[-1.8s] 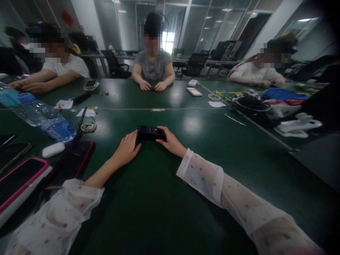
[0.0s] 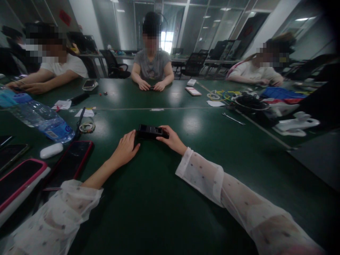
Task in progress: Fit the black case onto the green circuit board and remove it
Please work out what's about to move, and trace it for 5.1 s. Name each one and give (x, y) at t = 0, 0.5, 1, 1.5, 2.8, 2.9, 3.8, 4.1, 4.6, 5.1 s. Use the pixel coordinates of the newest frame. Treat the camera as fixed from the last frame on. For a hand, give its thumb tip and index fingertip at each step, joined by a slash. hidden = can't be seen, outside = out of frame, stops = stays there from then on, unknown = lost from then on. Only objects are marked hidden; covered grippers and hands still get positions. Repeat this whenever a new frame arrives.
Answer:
black rectangular case: (153, 132) (157, 125) (172, 123) (173, 124) (172, 124) (172, 122) (153, 129) (152, 130) (152, 133) (152, 134)
right hand: (157, 139)/(158, 128) (160, 132)/(164, 123) (173, 127)/(181, 122) (173, 128)/(181, 123) (172, 130)/(179, 123) (172, 128)/(179, 121) (159, 135)/(161, 122) (159, 136)/(159, 123) (156, 139)/(158, 126) (157, 139)/(157, 127)

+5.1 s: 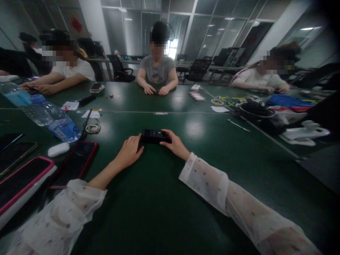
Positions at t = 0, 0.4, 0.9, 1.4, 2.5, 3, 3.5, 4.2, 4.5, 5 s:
black rectangular case: (156, 137) (156, 136) (156, 136) (156, 136) (157, 134) (173, 122) (176, 127) stops
right hand: (161, 143)/(161, 130) (161, 142)/(161, 130) (161, 142)/(161, 128) (161, 142)/(162, 127) (162, 140)/(163, 128) (175, 130)/(182, 123) (177, 133)/(188, 124) (177, 132)/(185, 123) (177, 132)/(184, 126) (176, 132)/(185, 126)

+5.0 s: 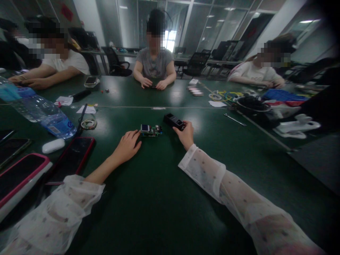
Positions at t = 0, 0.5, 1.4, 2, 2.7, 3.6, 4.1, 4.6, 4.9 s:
black rectangular case: (175, 122) (175, 122) (173, 120) (156, 125) (153, 131) stops
right hand: (174, 127)/(182, 121) (174, 127)/(182, 122) (174, 125)/(181, 120) (161, 132)/(166, 121) (158, 138)/(158, 126) (160, 133)/(158, 126) (159, 134)/(159, 127) (158, 137)/(159, 126) (158, 138)/(159, 125)

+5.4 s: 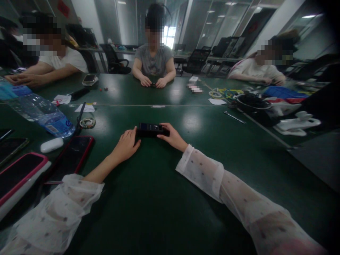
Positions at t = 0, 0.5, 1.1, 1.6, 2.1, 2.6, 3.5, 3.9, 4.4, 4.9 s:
black rectangular case: (152, 130) (152, 131) (153, 130) (155, 125) (174, 118) (173, 121) (173, 121) (173, 121) (163, 117) (153, 124)
right hand: (158, 136)/(159, 125) (158, 136)/(160, 126) (158, 136)/(160, 126) (159, 132)/(164, 123) (174, 125)/(181, 119) (173, 128)/(182, 120) (173, 127)/(181, 119) (173, 126)/(180, 120) (167, 126)/(173, 115) (161, 131)/(162, 119)

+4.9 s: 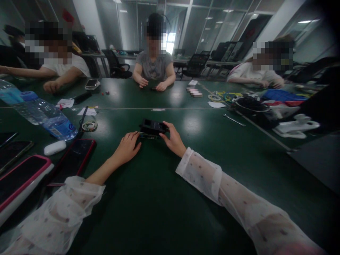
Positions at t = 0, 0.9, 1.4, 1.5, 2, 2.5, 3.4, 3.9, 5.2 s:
right hand: (161, 134)/(162, 122) (157, 140)/(157, 128) stops

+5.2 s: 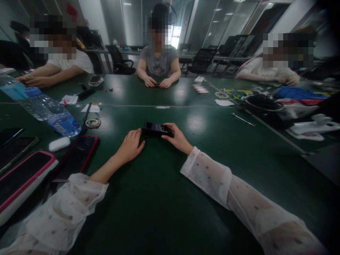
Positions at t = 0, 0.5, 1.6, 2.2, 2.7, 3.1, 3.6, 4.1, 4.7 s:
black rectangular case: (158, 130) (165, 121) (179, 123) (179, 122) (179, 122) (168, 120) (159, 126) (158, 128) (156, 131)
right hand: (162, 136)/(164, 125) (167, 130)/(173, 120) (179, 129)/(189, 120) (179, 128)/(188, 121) (179, 127)/(187, 122) (171, 126)/(177, 117) (165, 132)/(168, 120) (163, 134)/(164, 122) (162, 138)/(162, 126)

